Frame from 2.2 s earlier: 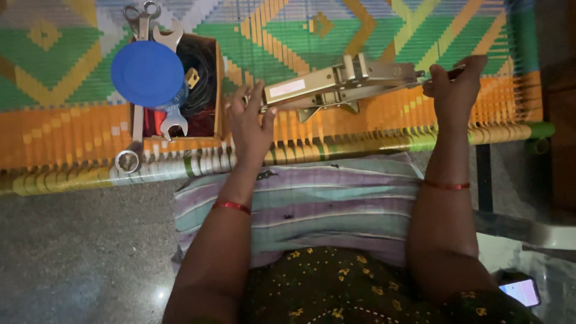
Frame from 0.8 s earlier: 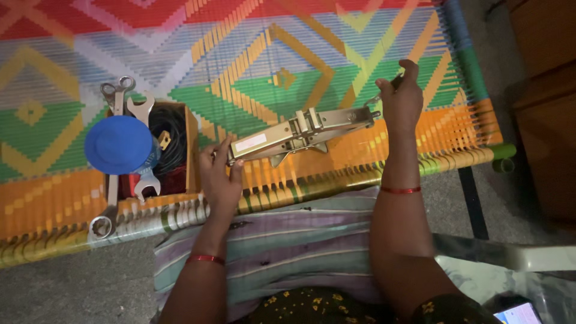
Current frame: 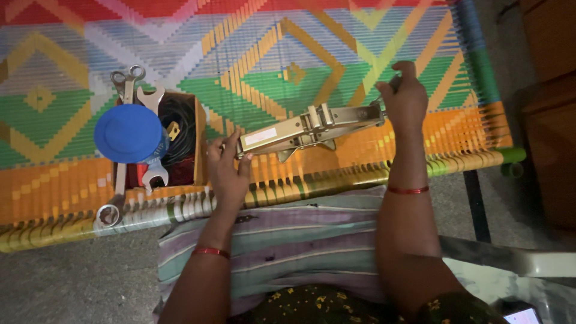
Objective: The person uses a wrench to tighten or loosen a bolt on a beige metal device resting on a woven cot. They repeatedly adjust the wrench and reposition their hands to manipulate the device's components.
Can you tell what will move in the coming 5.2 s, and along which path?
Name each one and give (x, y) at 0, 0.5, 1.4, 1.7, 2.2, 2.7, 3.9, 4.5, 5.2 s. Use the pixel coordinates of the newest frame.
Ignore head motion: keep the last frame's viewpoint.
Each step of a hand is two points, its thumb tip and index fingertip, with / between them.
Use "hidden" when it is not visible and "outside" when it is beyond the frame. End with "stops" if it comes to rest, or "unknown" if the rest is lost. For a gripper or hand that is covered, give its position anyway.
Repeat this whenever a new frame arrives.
small steel open-ended wrench: (390, 88) (376, 87) (401, 77) (397, 90) (394, 87) (396, 91) stops
right hand: (381, 86)/(399, 70) (373, 87)/(381, 78) (404, 67)/(408, 68) (401, 77)/(419, 50) (393, 80)/(427, 49) (398, 84)/(409, 64) (398, 86)/(406, 77) stops

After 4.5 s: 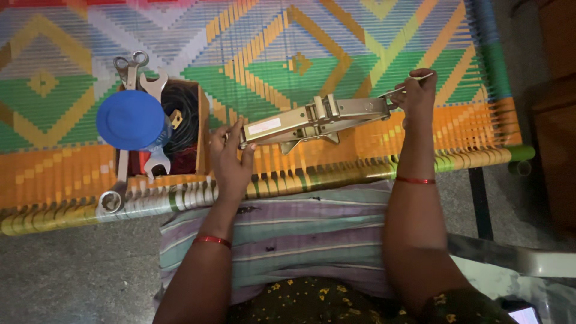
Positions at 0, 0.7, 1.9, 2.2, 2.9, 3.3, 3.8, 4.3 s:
beige metal scissor jack: (316, 120) (316, 120) (313, 120) (315, 121) (311, 119) (310, 115) (308, 110) (313, 114)
small steel open-ended wrench: (406, 87) (406, 87) (416, 97) (406, 72) (298, 132) (303, 127) (300, 123) (259, 151)
left hand: (254, 146)/(240, 119) (252, 146)/(240, 119) (243, 142)/(222, 123) (245, 141)/(222, 124) (207, 140)/(218, 131) (214, 143)/(222, 136) (212, 146)/(222, 147) (220, 143)/(233, 141)
right hand: (408, 82)/(415, 73) (410, 82)/(416, 74) (436, 74)/(435, 67) (416, 57)/(414, 41) (295, 129)/(298, 120) (300, 126)/(303, 116) (303, 121)/(304, 112) (259, 151)/(267, 140)

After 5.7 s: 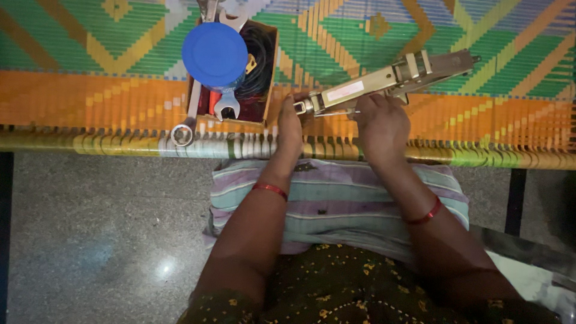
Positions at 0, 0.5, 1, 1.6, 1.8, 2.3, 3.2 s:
small steel open-ended wrench: (344, 112) (343, 117) (324, 80) (306, 90) (318, 88) (348, 81) (407, 127)
left hand: (288, 97)/(307, 96) (288, 97)/(304, 96) (291, 97)/(308, 97) (292, 98)/(309, 94) (294, 98)/(309, 93) (293, 97)/(309, 94) (304, 104)/(309, 87)
right hand: (354, 114)/(361, 112) (350, 116)/(353, 111) (331, 76)/(329, 69) (313, 84)/(311, 82) (321, 83)/(319, 85) (365, 85)/(363, 81) (419, 108)/(418, 106)

